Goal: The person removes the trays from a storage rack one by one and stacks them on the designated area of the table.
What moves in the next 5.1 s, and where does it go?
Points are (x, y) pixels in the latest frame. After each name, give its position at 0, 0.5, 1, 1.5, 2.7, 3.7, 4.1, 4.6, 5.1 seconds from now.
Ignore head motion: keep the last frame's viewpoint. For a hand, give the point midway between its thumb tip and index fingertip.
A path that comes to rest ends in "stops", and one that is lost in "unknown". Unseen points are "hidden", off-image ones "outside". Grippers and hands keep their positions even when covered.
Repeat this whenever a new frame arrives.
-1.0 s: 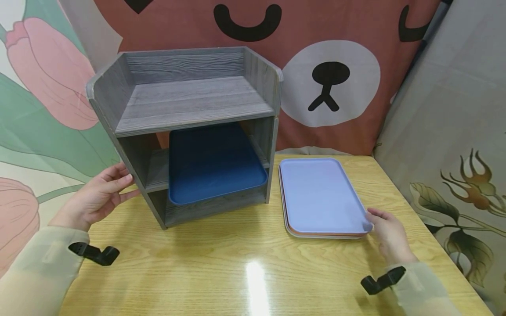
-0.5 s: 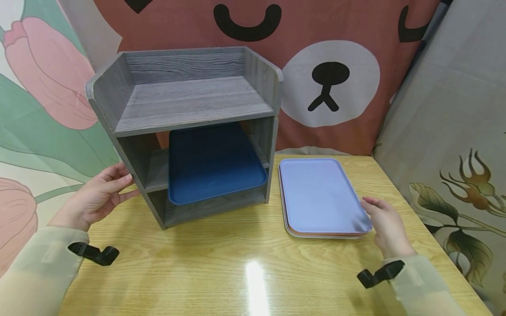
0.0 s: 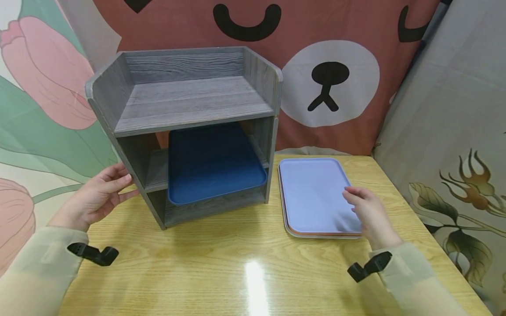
dark blue tray: (213, 159) (213, 159) (213, 159) (213, 159) (213, 159) (212, 159) (213, 160) (216, 162) (220, 169)
right hand: (347, 189) (327, 184) (310, 182) (295, 179) (264, 170) (261, 169) (262, 170) (265, 172) (273, 177)

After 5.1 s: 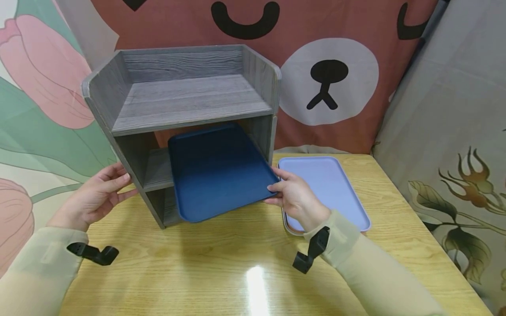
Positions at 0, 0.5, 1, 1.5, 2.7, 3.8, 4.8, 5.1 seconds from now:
dark blue tray: (218, 168) (224, 176) (230, 186) (237, 194) (247, 208) (262, 212) (282, 209) (288, 207)
right hand: (272, 176) (282, 182) (289, 186) (298, 190) (310, 196) (333, 202) (356, 201) (363, 201)

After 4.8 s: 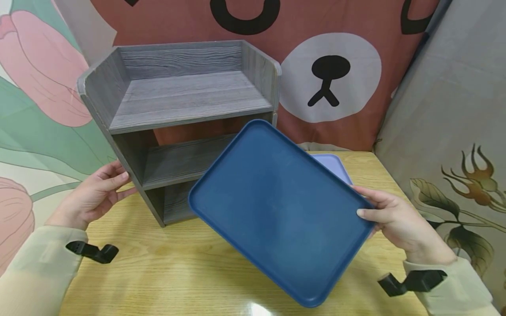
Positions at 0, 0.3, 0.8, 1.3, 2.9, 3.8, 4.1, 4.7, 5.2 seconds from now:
dark blue tray: (282, 208) (289, 206) (298, 203) (312, 197) (336, 184) (348, 182) (350, 180) (351, 177) (350, 174)
right hand: (358, 200) (364, 200) (374, 199) (390, 199) (404, 198) (414, 201) (415, 201) (413, 201) (407, 201)

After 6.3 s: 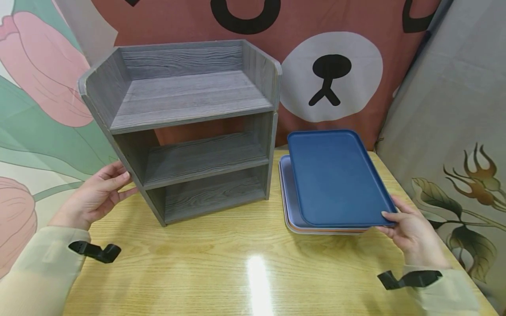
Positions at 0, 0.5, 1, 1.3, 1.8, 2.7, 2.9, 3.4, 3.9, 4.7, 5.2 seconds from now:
dark blue tray: (338, 176) (332, 180) (327, 183) (325, 185) (324, 186) stops
right hand: (387, 205) (380, 204) (375, 207) stops

